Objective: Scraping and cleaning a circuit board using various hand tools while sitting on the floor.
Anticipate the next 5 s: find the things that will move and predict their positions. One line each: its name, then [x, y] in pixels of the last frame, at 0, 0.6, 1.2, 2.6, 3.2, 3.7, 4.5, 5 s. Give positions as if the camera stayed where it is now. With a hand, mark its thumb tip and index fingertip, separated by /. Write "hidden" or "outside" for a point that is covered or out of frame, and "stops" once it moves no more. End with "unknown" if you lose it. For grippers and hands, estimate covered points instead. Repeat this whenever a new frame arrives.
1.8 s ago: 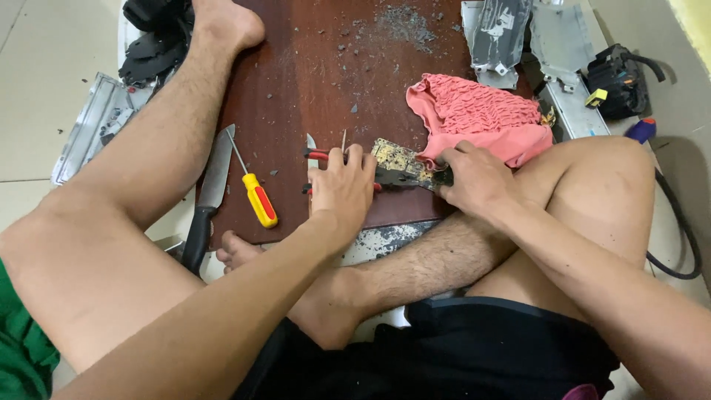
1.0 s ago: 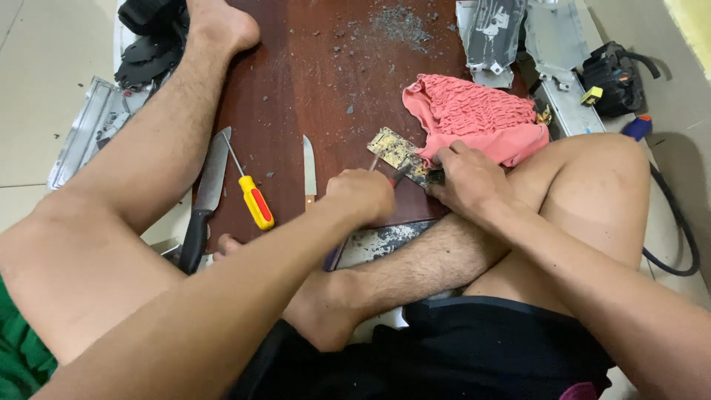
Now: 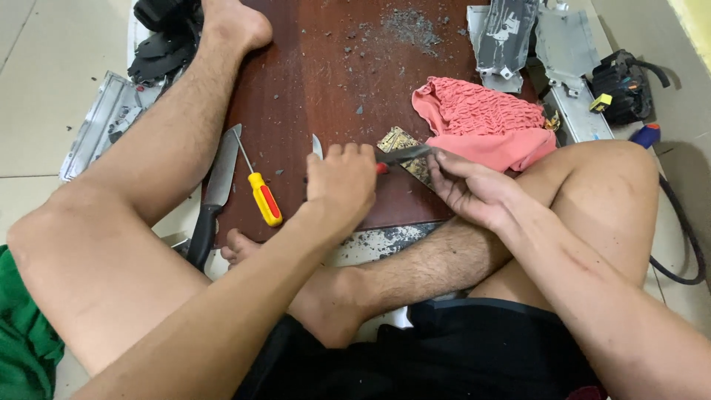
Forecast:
red and black pliers: [378, 168] [323, 171] stops
left hand: [359, 178]/[359, 159] [379, 171]/[369, 158] [406, 181]/[416, 175] [403, 179]/[403, 179] [404, 189]/[406, 184] [412, 191]/[410, 183] [402, 183]/[405, 183] [404, 188]/[404, 189]
right hand: [444, 154]/[437, 152] [426, 168]/[422, 169] [419, 172]/[419, 177] [417, 174]/[418, 177] [413, 182]/[413, 184] [417, 181]/[416, 188] [406, 179]/[410, 185] [412, 185]/[411, 189]

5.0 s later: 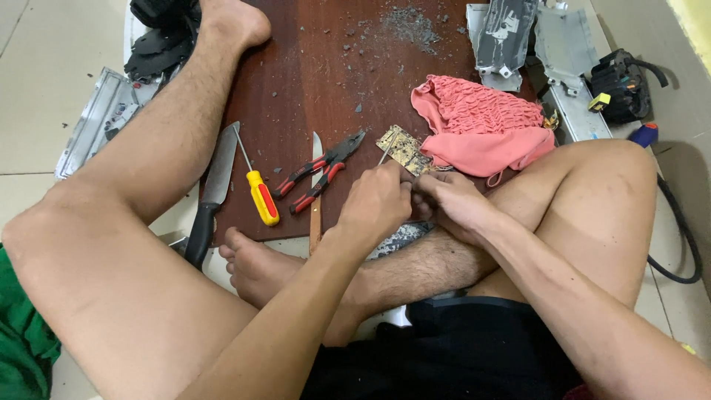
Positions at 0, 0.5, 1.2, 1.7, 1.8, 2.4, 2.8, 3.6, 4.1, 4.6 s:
red and black pliers: [325, 167] [325, 167] [325, 167] [325, 167] [325, 167] [323, 170] [304, 159] [295, 135] stops
small wooden-handled knife: [317, 193] [317, 193] [317, 193] [317, 193] [317, 193] [317, 193] [293, 158] [266, 186] [364, 202] [364, 207]
blue-handled screwdriver: [381, 162] [381, 162] [381, 162] [381, 162] [381, 162] [349, 181] [333, 165] [338, 167] stops
left hand: [403, 188]/[404, 189] [407, 178]/[413, 186] [246, 133]/[260, 138] [209, 119]/[205, 125] [292, 139]/[291, 145] [348, 210]/[333, 201] [325, 176]/[301, 183] [268, 191]/[255, 183] [375, 208]/[368, 200] [372, 199]/[369, 204]
right hand: [412, 184]/[411, 188] [423, 172]/[425, 180] [420, 187]/[423, 188] [394, 227]/[396, 215] [397, 220]/[400, 215] [438, 188]/[449, 160] [431, 192]/[440, 170] [423, 191]/[437, 161] [428, 197]/[429, 169] [429, 197]/[426, 172]

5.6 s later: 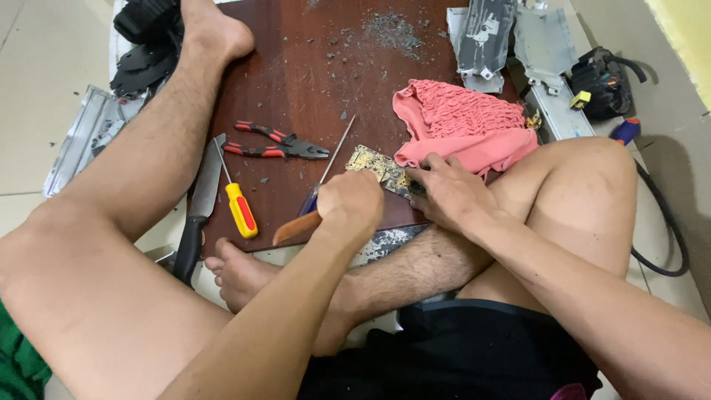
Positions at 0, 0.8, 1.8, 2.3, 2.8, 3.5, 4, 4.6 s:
small wooden-handled knife: [336, 211] [338, 201] [338, 214] [333, 214] [338, 217] [334, 211] [327, 208] [320, 211]
left hand: [361, 187]/[362, 194] [363, 180]/[361, 190] [368, 184]/[362, 191] [362, 183]/[359, 191] [377, 187]/[361, 193] [379, 181]/[363, 186] stops
right hand: [416, 204]/[413, 183] [417, 206]/[416, 168] [413, 204]/[419, 173] [418, 203]/[418, 171] [415, 202]/[417, 171] [418, 201]/[417, 171] [409, 204]/[418, 173] [395, 196]/[393, 178]

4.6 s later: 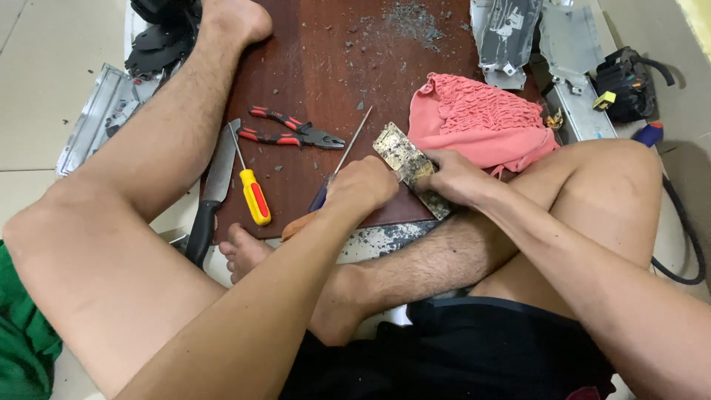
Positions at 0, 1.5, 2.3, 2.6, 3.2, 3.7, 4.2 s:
small wooden-handled knife: [342, 202] [343, 197] [345, 203] [344, 191] [340, 199] [330, 207] [337, 222]
left hand: [391, 174]/[371, 179] [386, 172]/[381, 181] [375, 181]/[384, 189] [374, 177]/[378, 187] [374, 178]/[372, 188] [390, 179]/[368, 184] [387, 186]/[378, 198]
right hand: [409, 192]/[407, 173] [428, 201]/[440, 167] [420, 207]/[420, 169] stops

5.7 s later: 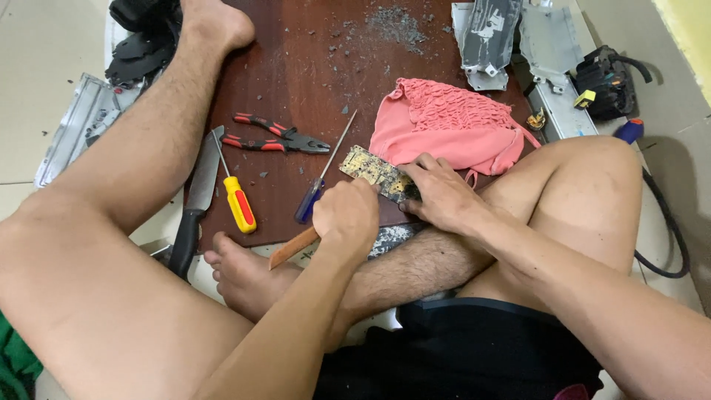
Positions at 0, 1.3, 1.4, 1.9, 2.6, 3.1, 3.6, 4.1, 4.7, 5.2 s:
small wooden-handled knife: [327, 226] [326, 217] [333, 228] [318, 223] [315, 209] [320, 201] [323, 199] [319, 193] [315, 183] [315, 189]
left hand: [375, 189]/[358, 201] [362, 187]/[360, 198] [368, 196]/[366, 206] [354, 197]/[355, 208] [353, 188]/[357, 199] [354, 176]/[356, 187] [359, 180]/[364, 191] [352, 165]/[353, 175] [354, 166]/[349, 169] [354, 179]/[355, 189]

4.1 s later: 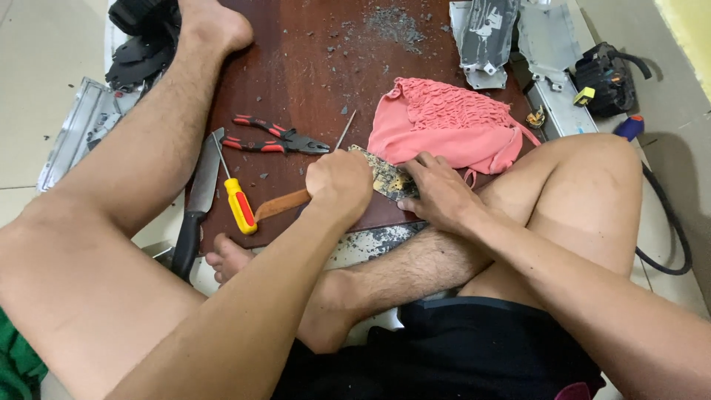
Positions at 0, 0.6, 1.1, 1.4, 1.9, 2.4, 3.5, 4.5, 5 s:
gold and grey circuit board: [388, 178] [393, 183] [388, 184] [383, 175] [372, 182] [369, 182] [364, 181] [368, 186] [384, 145]
small wooden-handled knife: [318, 192] [314, 182] [314, 188] [334, 202] [297, 202] [292, 203] [295, 235] [318, 215] [307, 195]
left hand: [351, 164]/[352, 174] [353, 165]/[348, 168] [353, 178]/[354, 188] [368, 180]/[370, 194] [346, 174]/[340, 179] [349, 170]/[337, 180] [349, 195]/[334, 204] [343, 191]/[341, 210] [327, 173]/[329, 196]
right hand: [404, 207]/[403, 169] [402, 210]/[401, 167] [404, 208]/[401, 175] [407, 205]/[403, 175] [363, 185]/[382, 176] [376, 184]/[373, 167] [365, 200]/[368, 182] [371, 183]/[372, 177] [389, 155]/[386, 143]

